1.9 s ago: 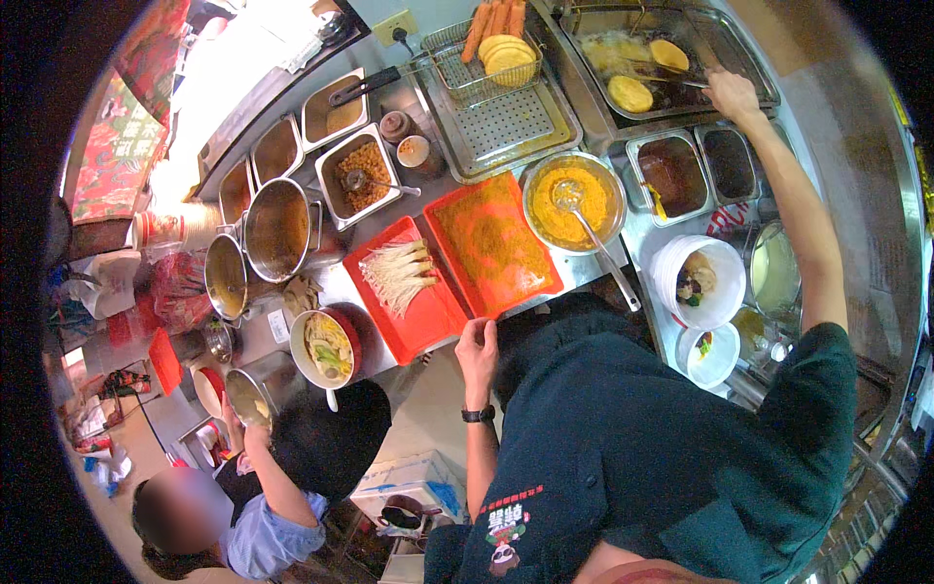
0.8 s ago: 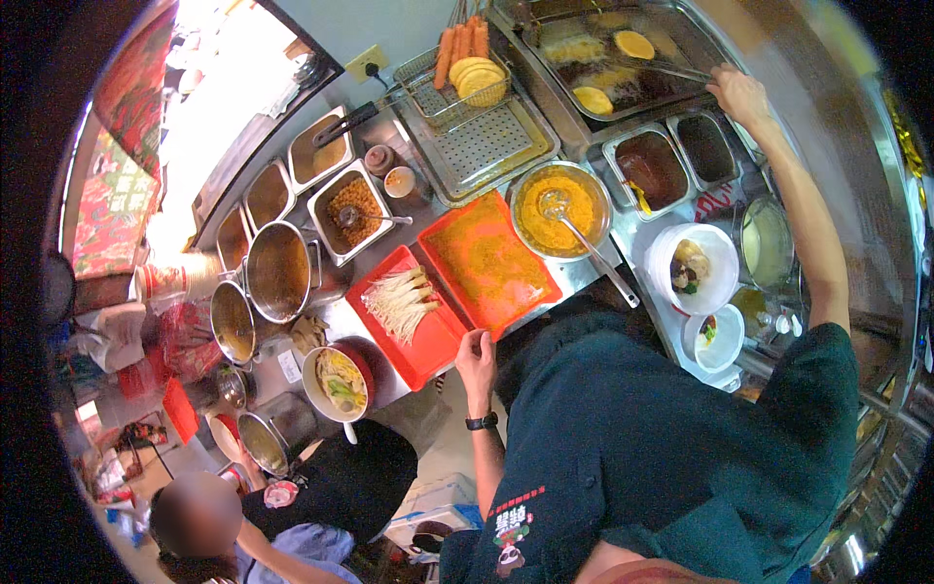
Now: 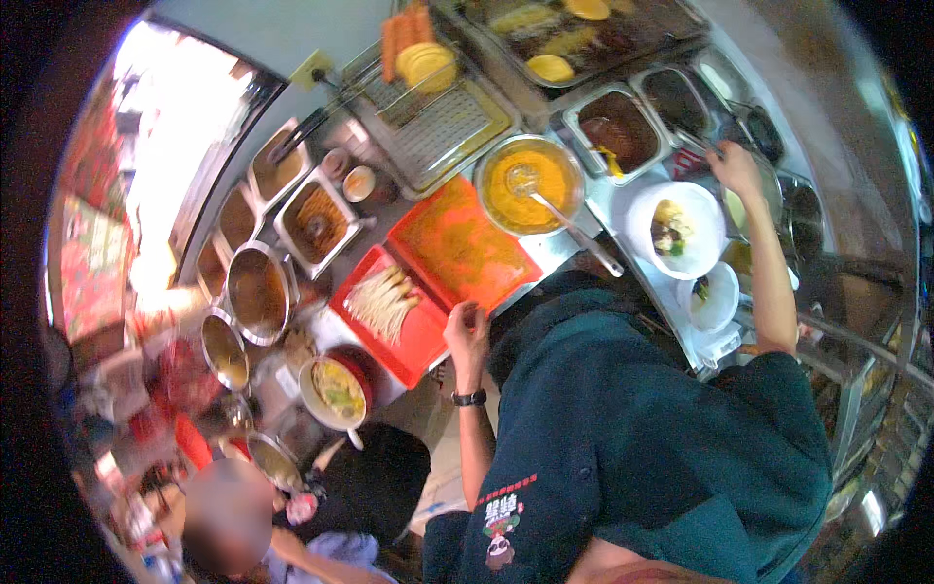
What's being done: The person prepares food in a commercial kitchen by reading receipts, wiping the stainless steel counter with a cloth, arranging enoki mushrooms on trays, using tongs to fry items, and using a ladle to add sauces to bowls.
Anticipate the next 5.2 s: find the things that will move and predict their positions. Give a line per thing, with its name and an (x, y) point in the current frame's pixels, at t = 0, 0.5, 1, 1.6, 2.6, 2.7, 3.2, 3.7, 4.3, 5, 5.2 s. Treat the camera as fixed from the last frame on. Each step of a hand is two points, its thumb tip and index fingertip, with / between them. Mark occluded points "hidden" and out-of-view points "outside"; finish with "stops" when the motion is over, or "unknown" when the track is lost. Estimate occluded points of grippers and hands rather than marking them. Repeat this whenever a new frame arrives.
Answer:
left hand: (481, 309)/(476, 306) (510, 319)/(506, 323) (529, 352)/(525, 353) (541, 417)/(517, 399) (536, 406)/(517, 385) (537, 403)/(519, 383) (541, 395)/(526, 381) (559, 399)/(544, 385) (575, 398)/(559, 384) stops
right hand: (709, 152)/(721, 147) (559, 203)/(579, 216) (499, 306)/(520, 299) (560, 295)/(543, 291) (564, 338)/(533, 336) (560, 341)/(527, 339) (578, 307)/(550, 309) (586, 302)/(557, 306) (594, 303)/(567, 311) (595, 298)/(566, 303) (594, 296)/(564, 302)

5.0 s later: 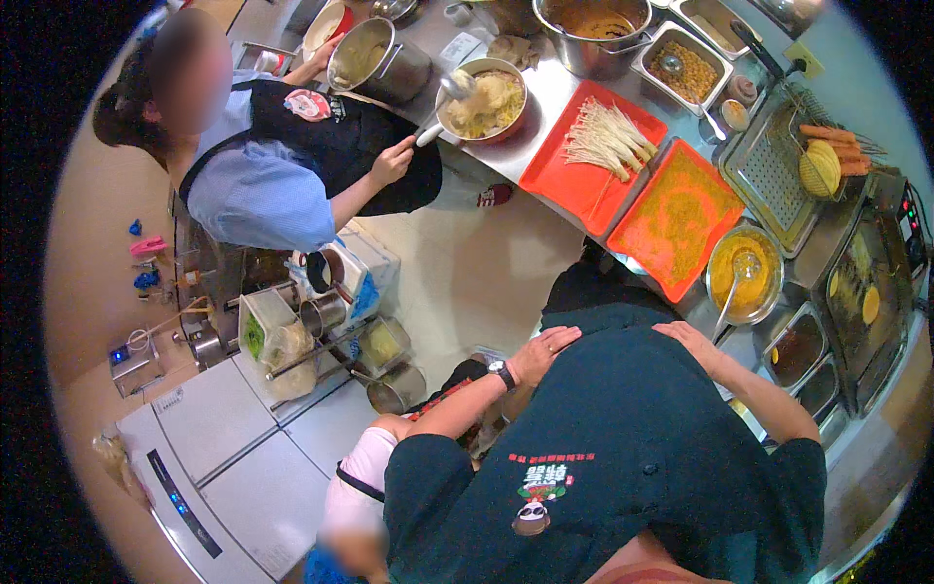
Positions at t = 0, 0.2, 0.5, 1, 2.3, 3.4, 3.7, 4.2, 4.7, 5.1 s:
red and white bowl with handle: (483, 101) (483, 101) (483, 101) (483, 101) (483, 101) (493, 87) (491, 69) (487, 66) (487, 66) (469, 56)
left hand: (566, 359)/(579, 340) (566, 358)/(579, 339) (565, 357)/(577, 340) (563, 354)/(575, 334) (538, 332)/(550, 309) (483, 139)/(481, 143) (488, 126)/(484, 130) (489, 126)/(486, 129) (492, 130)/(488, 132) (482, 135)/(470, 142)
right hand: (667, 356)/(656, 331) (669, 356)/(658, 329) (669, 352)/(658, 327) (667, 347)/(655, 322) (673, 336)/(660, 317) outside outside outside outside outside

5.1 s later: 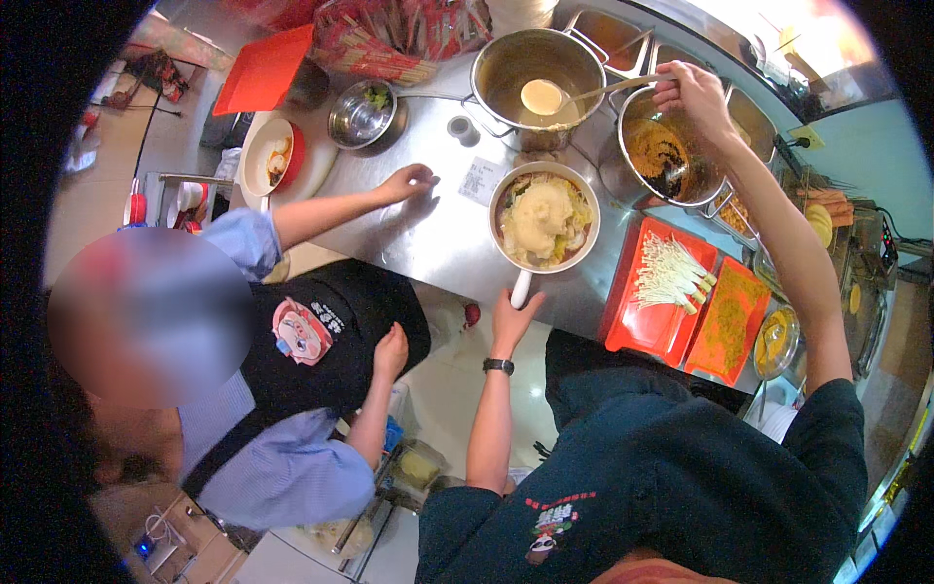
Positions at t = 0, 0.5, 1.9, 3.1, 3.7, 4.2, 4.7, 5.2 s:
red and white bowl with handle: (544, 218) (544, 218) (544, 218) (550, 216) (599, 239) stops
large sesame sauce ladle: (587, 95) (587, 210) (601, 208) (574, 100) hidden hidden hidden hidden
small chili oil ladle: hidden hidden hidden hidden (677, 184) (706, 183) (714, 182) (666, 246)
left hand: (543, 293)/(520, 297) (529, 359)/(522, 374) (526, 351)/(522, 362) (549, 274)/(537, 274) (580, 290)/(574, 285) (577, 296)/(562, 299) (524, 350)/(524, 370) (536, 365)/(541, 389)
right hand: (672, 63)/(656, 69) (675, 227)/(659, 219) (680, 316)/(672, 304) (593, 81)/(590, 82) (672, 201)/(676, 194) (744, 187)/(737, 183) (783, 216)/(770, 205) (733, 275)/(720, 267)

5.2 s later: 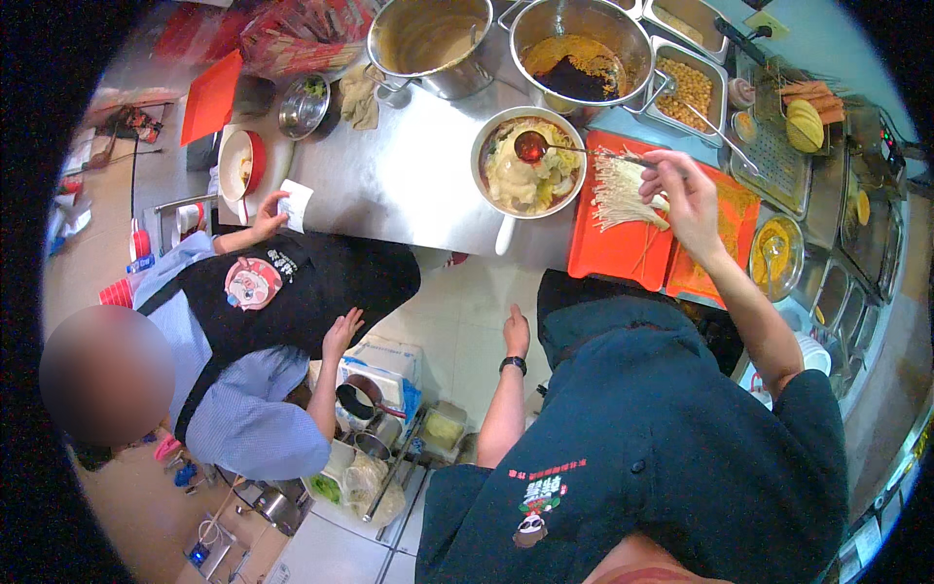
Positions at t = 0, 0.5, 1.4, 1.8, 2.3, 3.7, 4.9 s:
metal soybean serving spoon: (703, 120) (703, 120) (703, 120) (715, 131) (738, 129) (725, 136) (704, 122)
left hand: (513, 304)/(525, 327) (522, 311)/(531, 334) (519, 303)/(529, 327) (529, 306)/(537, 329) (542, 308)/(542, 320) (539, 312)/(540, 320) (679, 286)/(659, 297)
right hand: (663, 166)/(647, 161) (686, 165)/(667, 158) (711, 139)/(700, 140) (743, 149)/(734, 137) (800, 149)/(783, 143) (783, 188)/(770, 179) (846, 355)/(851, 363)

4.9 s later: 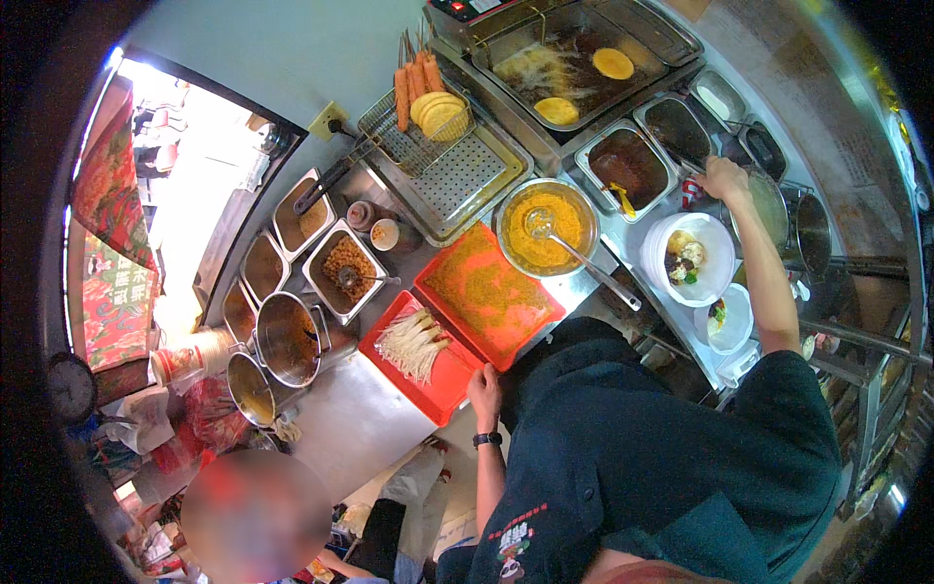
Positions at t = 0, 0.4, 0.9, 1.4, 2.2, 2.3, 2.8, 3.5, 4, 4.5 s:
metal tongs: (683, 161) (691, 99) (626, 64) (641, 56) (614, 93) (610, 92) (640, 63) (616, 91) (620, 58) (620, 53)
round yellow fried slice: (613, 63) (613, 63) (605, 58) (590, 53) (571, 62) (571, 62) (571, 62) (571, 62) (584, 52) (583, 56)
round yellow fried slice: (556, 111) (556, 111) (556, 111) (556, 111) (552, 111) (545, 109) (590, 68) (573, 93) stops
left hand: (489, 364)/(489, 382) (493, 366)/(491, 384) (492, 382)/(496, 397) (491, 379)/(495, 397) (503, 381)/(509, 400) (503, 381)/(509, 398) (498, 376)/(505, 394) (496, 372)/(503, 391) (506, 392)/(513, 407) (529, 409)/(531, 411)
right hand: (696, 176)/(713, 167) (729, 135)/(742, 129) (648, 85)/(648, 79) (665, 73)/(680, 80) (646, 91)/(660, 101) (643, 94)/(654, 103) (686, 75)/(686, 67) (660, 97)/(654, 80) (652, 72)/(658, 59) (644, 68)/(654, 58)

